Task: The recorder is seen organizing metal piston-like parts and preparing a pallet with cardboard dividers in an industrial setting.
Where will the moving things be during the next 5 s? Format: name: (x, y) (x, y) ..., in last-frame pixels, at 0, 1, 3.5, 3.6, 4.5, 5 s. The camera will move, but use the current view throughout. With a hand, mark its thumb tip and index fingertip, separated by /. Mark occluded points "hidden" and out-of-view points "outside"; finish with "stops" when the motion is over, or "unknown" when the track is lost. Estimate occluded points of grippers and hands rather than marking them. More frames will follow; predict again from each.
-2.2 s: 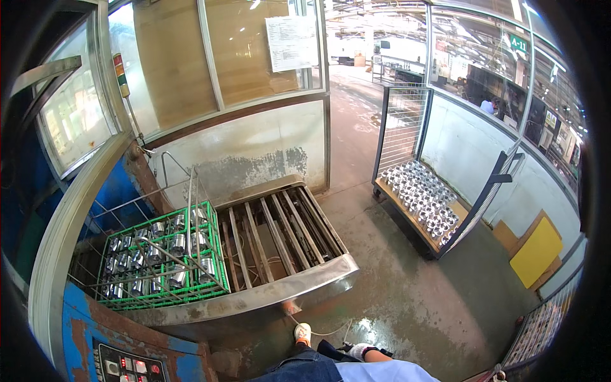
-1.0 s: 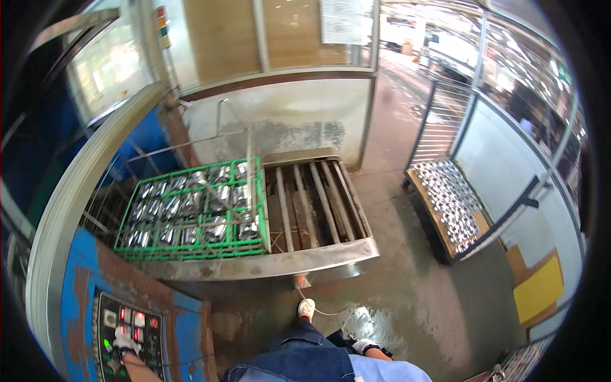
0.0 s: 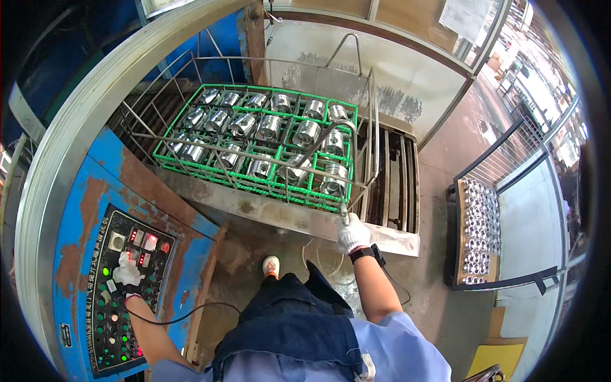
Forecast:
metal air blow gun: (344, 212) (317, 207) (252, 221) (247, 220) (198, 203) (200, 173)
left hand: (121, 254)/(128, 264) (118, 244)/(129, 252) (95, 240)/(99, 238) (98, 238)/(102, 236) (100, 226)/(104, 236) (123, 191)/(127, 193)
right hand: (337, 223)/(344, 223) (316, 212)/(317, 206) (252, 224)/(260, 223) (246, 222)/(254, 219) (194, 202)/(205, 202) (195, 178)/(204, 179)

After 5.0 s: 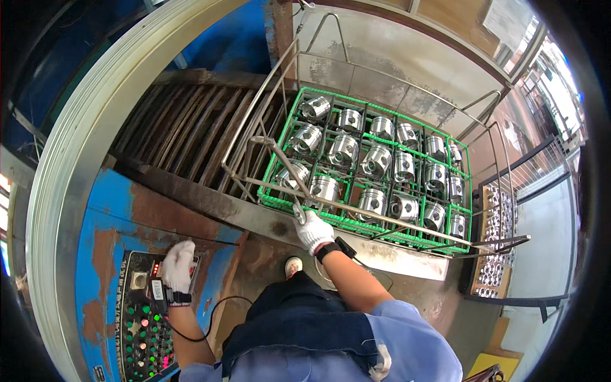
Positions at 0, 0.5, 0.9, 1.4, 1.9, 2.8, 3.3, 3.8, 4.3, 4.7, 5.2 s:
metal air blow gun: (299, 211) (405, 288) (459, 276) (444, 215) (452, 301) (353, 185) (307, 166) (319, 157) (305, 166) (396, 148) (447, 171)
left hand: (187, 248)/(188, 245) (219, 138)/(226, 135) (224, 135)/(226, 138) (217, 132)/(216, 134) (221, 139)/(223, 140) (239, 137)/(241, 138) (239, 137)/(241, 138) (244, 143)/(245, 143) (243, 145)/(243, 144) (229, 143)/(231, 144) (222, 139)/(223, 141)
right hand: (295, 219)/(303, 218) (393, 290)/(398, 289) (444, 271)/(447, 271) (442, 225)/(444, 218) (445, 310)/(452, 309) (371, 195)/(375, 190) (324, 183)/(324, 177) (331, 166)/(339, 163) (321, 162)/(323, 158) (395, 149)/(404, 157) (448, 172)/(451, 179)

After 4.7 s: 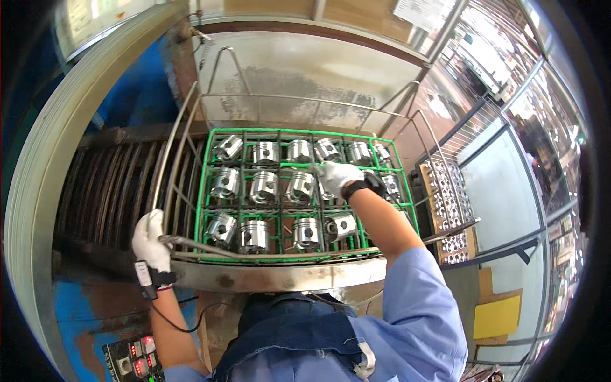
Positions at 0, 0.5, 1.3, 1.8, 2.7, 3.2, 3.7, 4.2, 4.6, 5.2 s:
metal air blow gun: (317, 171) (375, 174) (308, 174) (243, 178) (236, 169) (263, 151) (335, 156) (354, 152) (255, 175) (411, 204)
right hand: (316, 173)/(327, 176) (377, 175)/(381, 180) (312, 179)/(319, 179) (253, 182)/(258, 179) (243, 179)/(243, 175) (252, 165)/(257, 162) (332, 173)/(334, 163) (347, 154)/(351, 154) (248, 183)/(252, 173) (413, 204)/(423, 208)

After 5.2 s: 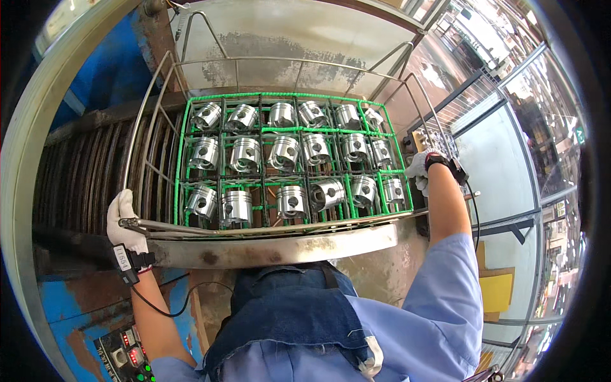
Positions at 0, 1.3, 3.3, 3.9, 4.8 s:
metal air blow gun: (404, 172) (320, 145) (225, 162) (322, 250) (392, 252)
left hand: (126, 195)/(125, 192) (129, 196)/(128, 191) (126, 205)/(126, 198) (136, 194)/(135, 187) (113, 194)/(115, 189)
right hand: (406, 171)/(417, 177) (315, 162)/(333, 168) (237, 168)/(234, 161) (295, 262)/(287, 248) (390, 258)/(392, 259)

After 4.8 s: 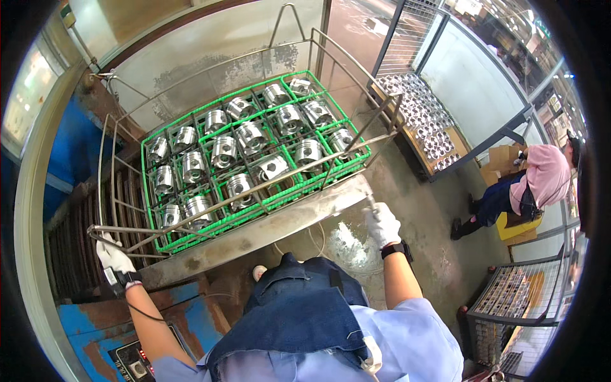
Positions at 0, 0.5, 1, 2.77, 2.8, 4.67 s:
metal air blow gun: (371, 203) (363, 172) (351, 213) hidden hidden hidden
left hand: (103, 235)/(105, 232) (264, 312)/(262, 313) (257, 320)/(254, 320) outside outside (247, 185)/(233, 177)
right hand: (366, 209)/(372, 211) (362, 184)/(364, 185) (347, 227)/(353, 228) outside outside/(172, 381) (351, 232)/(352, 222)

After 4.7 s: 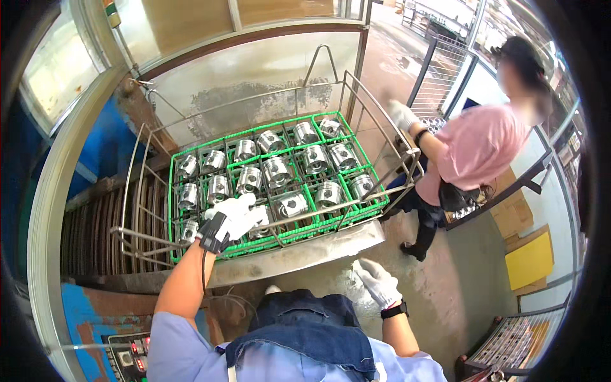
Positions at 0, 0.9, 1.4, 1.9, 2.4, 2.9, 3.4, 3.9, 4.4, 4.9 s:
shiny metal piston: (258, 221) (248, 225) (235, 208) (235, 200) (231, 197) stops
shiny metal piston: (291, 205) (294, 213) (296, 217) (282, 199) (269, 187) (271, 191) (272, 192) (269, 191) (269, 197) (267, 196)
shiny metal piston: (315, 159) (315, 159) (315, 159) (315, 159) (315, 159) (318, 159) (299, 178) (307, 182) (307, 182) (303, 178)
shiny metal piston: (328, 195) (328, 195) (328, 195) (328, 195) (328, 195) (328, 195) (328, 195) (332, 200) (340, 172) (336, 160)
left hand: (268, 217)/(256, 208) (253, 222)/(247, 217) (232, 203)/(227, 203) (243, 180)/(233, 186) (273, 190)/(254, 194) (267, 194)/(253, 196) (267, 195)/(258, 197) (265, 194)/(255, 194) stops
right hand: (359, 275)/(362, 266) (279, 212)/(284, 208) (286, 225)/(284, 219) (281, 190)/(277, 188) (325, 171)/(323, 171) (317, 157)/(313, 149) (291, 181)/(292, 181) (343, 217)/(343, 207) (345, 171)/(350, 171) (304, 178)/(322, 174)

